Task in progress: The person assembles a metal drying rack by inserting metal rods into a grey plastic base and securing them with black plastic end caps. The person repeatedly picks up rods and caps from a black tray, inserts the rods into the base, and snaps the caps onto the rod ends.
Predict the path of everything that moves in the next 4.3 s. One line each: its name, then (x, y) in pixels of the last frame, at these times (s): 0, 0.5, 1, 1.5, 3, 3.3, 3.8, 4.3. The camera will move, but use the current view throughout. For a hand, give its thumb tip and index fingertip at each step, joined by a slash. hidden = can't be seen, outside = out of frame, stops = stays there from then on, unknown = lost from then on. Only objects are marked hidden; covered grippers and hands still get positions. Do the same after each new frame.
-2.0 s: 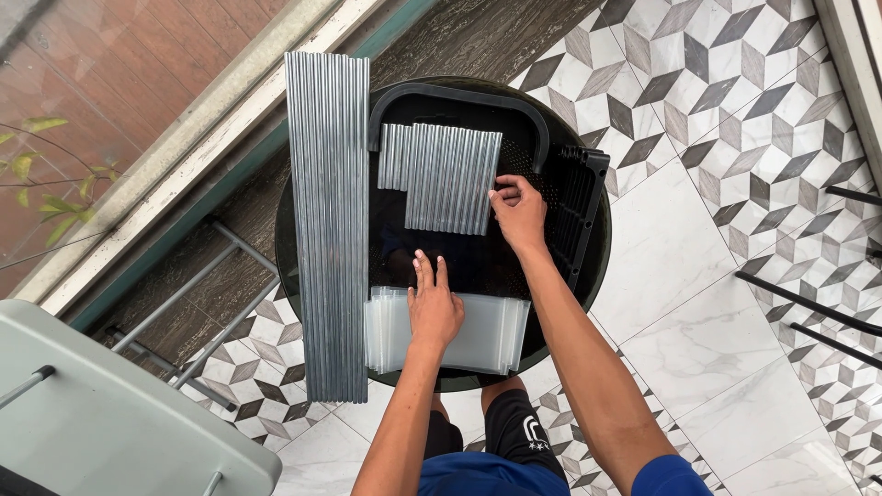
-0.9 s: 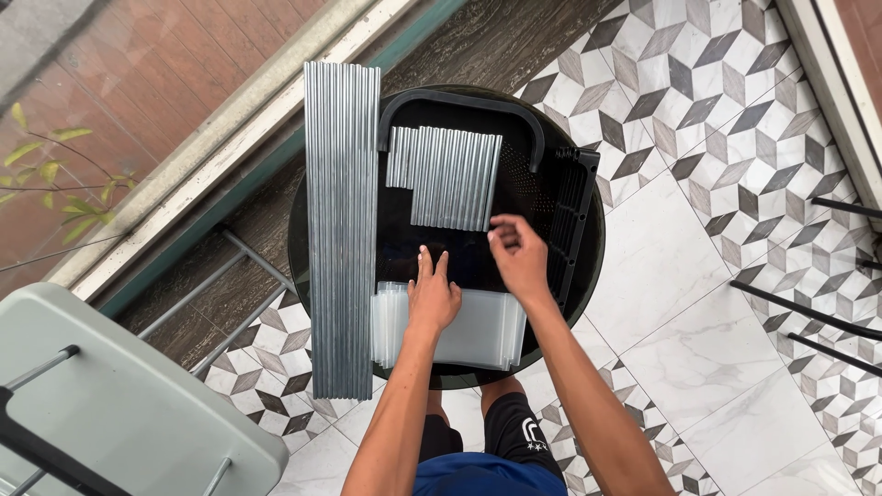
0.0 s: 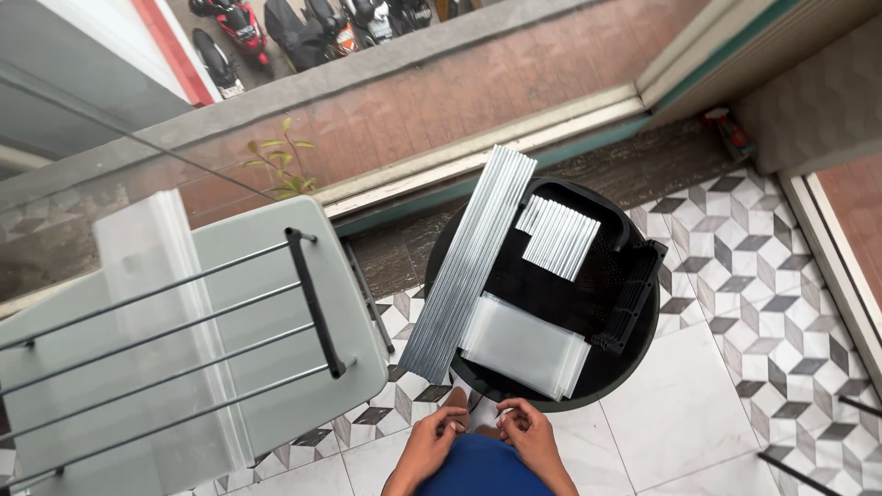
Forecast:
stack of long translucent plastic sheets: (172, 344) (172, 344) (172, 344) (172, 344) (210, 409) (225, 486) outside outside
left hand: (453, 424)/(464, 412) (435, 495)/(445, 479) outside outside (224, 492)/(224, 471) outside/(233, 484) outside outside
right hand: (502, 417)/(498, 409) (493, 473)/(488, 463) outside outside (253, 495)/(268, 464) outside outside outside

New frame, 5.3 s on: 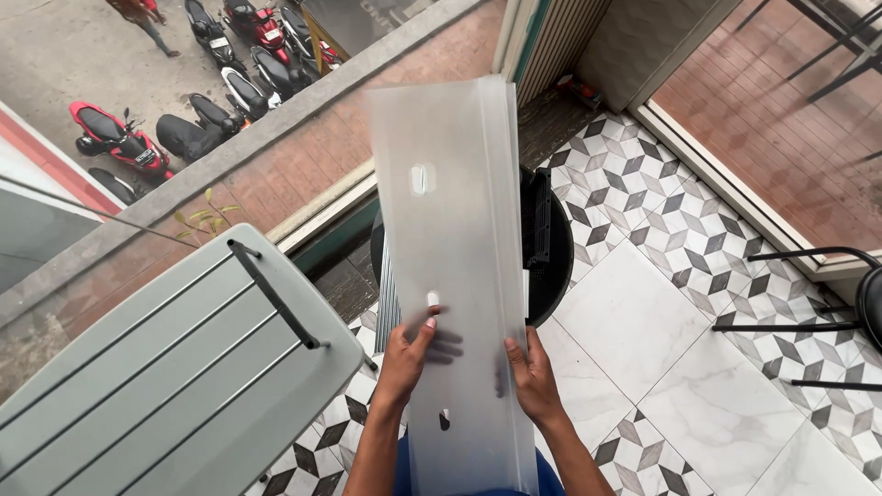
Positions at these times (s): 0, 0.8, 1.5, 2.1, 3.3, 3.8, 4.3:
stack of long translucent plastic sheets: (455, 289) (483, 248) (487, 218) (485, 216) (486, 229) stops
metal rack shelf with black end brackets: (145, 379) (145, 379) (145, 379) (145, 379) (145, 379) (145, 379) (175, 384)
left hand: (433, 321)/(446, 312) (455, 274)/(456, 267) (458, 258)/(458, 251) (464, 268)/(448, 252) (441, 387)/(427, 368) (333, 388)/(315, 367) (241, 403)/(234, 380)
right hand: (511, 340)/(502, 330) (512, 271)/(519, 265) (502, 250)/(515, 244) (504, 258)/(517, 242) (490, 323)/(482, 310) (384, 346)/(374, 332) (322, 349)/(325, 336)

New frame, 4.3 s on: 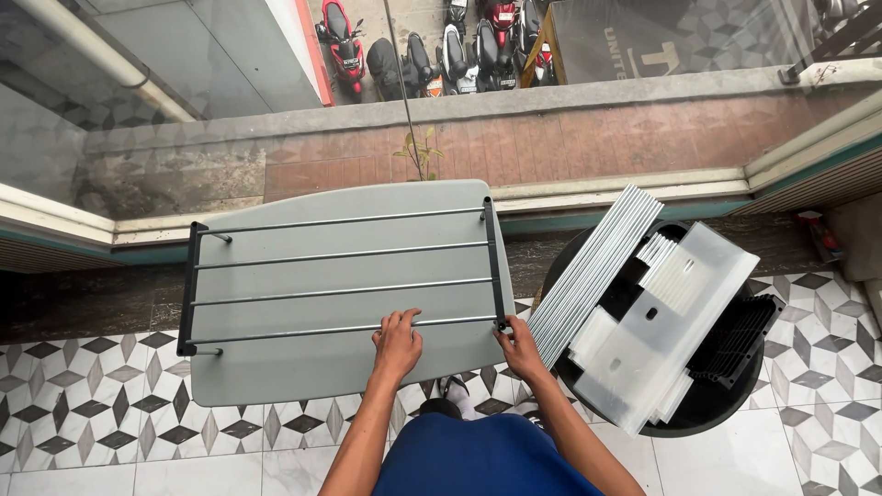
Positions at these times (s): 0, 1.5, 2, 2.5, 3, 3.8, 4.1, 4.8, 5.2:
metal rack shelf with black end brackets: (345, 276) (308, 287) (301, 291) (302, 290) (298, 289) (298, 290) (300, 283) (301, 282) (288, 277)
short metal rod: hidden (513, 280) (500, 267) (501, 262) (500, 263) (500, 262) (499, 267) (501, 268) (501, 298)
short metal rod: (208, 353) (107, 318) (104, 309) (109, 306) (109, 300) (111, 290) (114, 281) (119, 271) hidden
left hand: (415, 335)/(418, 312) (436, 266)/(426, 250) (497, 232)/(497, 227) (499, 230)/(499, 228) (502, 229)/(503, 230) (504, 235)/(502, 235) (505, 236)/(503, 235) (504, 235)/(503, 235) (489, 208)/(489, 209)
right hand: (494, 332)/(499, 321) (515, 265)/(502, 276) (501, 251)/(490, 267) (500, 248)/(493, 267) (507, 250)/(491, 256) (505, 249)/(497, 267) (499, 255)/(493, 275) (501, 256)/(496, 277) (492, 284)/(489, 305)

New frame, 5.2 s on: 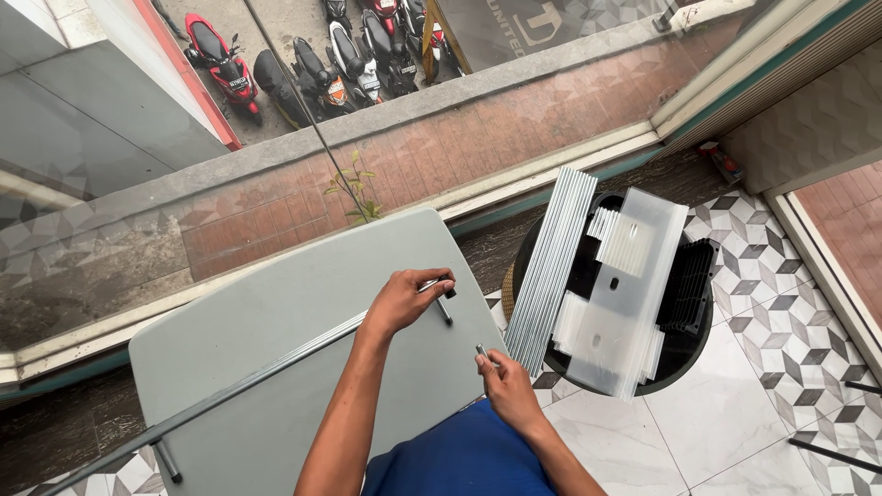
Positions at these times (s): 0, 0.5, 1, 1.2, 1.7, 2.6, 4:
metal rack shelf with black end brackets: (248, 379) (254, 385) (265, 372) (285, 381) stops
short metal rod: (489, 364) (504, 372) (541, 379) (546, 383) (566, 370) (577, 291) (582, 260)
left hand: (456, 285)/(454, 281) (460, 292)/(460, 284) (438, 301)/(437, 268) (414, 295)/(417, 262) (571, 379)/(571, 358) (571, 317)/(573, 313) (591, 261)/(590, 242)
right hand: (478, 355)/(480, 374) (510, 362)/(492, 360) (552, 374)/(538, 352) (557, 377)/(546, 354) (587, 366)/(584, 350) (587, 279)/(592, 276) (594, 297)/(596, 294)

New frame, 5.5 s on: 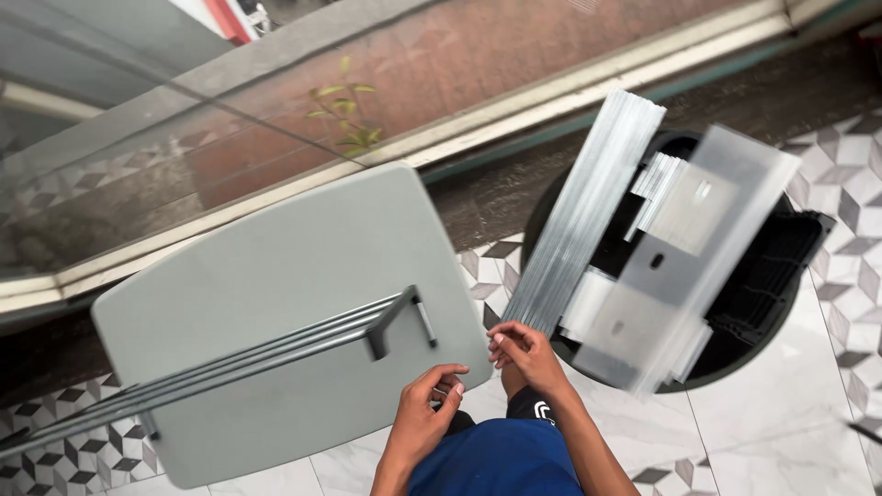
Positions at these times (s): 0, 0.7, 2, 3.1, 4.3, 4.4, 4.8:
metal rack shelf with black end brackets: (214, 375) (214, 375) (214, 375) (206, 399) (180, 384) stops
left hand: (462, 391)/(466, 374) (157, 445)/(160, 429) outside outside/(33, 435) outside outside outside/(117, 492)
right hand: (499, 337)/(490, 337) (411, 372)/(407, 362) (258, 456)/(259, 452) (214, 486)/(215, 483) outside outside outside

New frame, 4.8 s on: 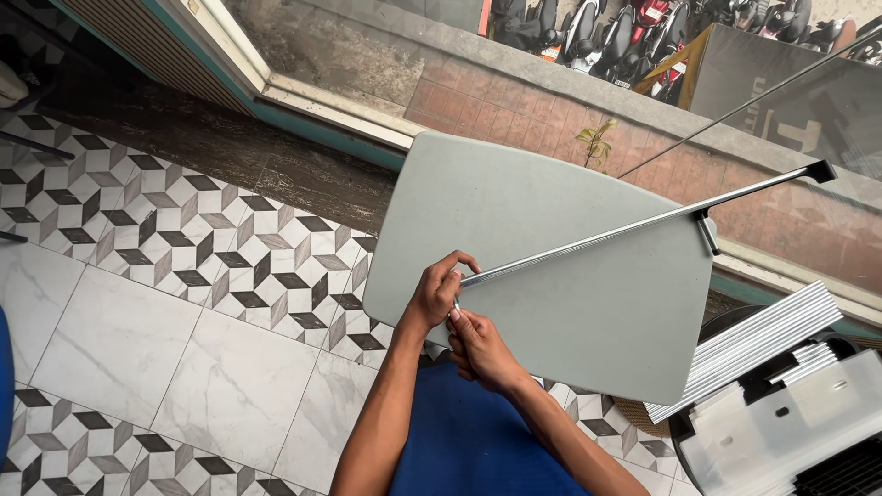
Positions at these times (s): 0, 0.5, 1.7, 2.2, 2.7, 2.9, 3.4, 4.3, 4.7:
metal rack shelf with black end brackets: (620, 234) (626, 229) (618, 222) (602, 223) (547, 257) (539, 252) (507, 219) stops
short metal rod: (458, 320) (455, 319) (456, 316) (471, 341) (515, 357) (551, 366) (657, 431) outside outside
left hand: (456, 274)/(474, 273) (453, 274)/(474, 270) (450, 275)/(471, 272) (423, 258)/(442, 263) (390, 251)/(410, 251) (383, 243)/(402, 222) (560, 312)/(584, 292) outside outside/(839, 489)
right hand: (456, 309)/(457, 334) (459, 304)/(463, 332) (460, 308)/(468, 337) (471, 337)/(484, 367) (514, 351)/(513, 381) (550, 358)/(530, 370) (653, 425)/(634, 410) outside outside

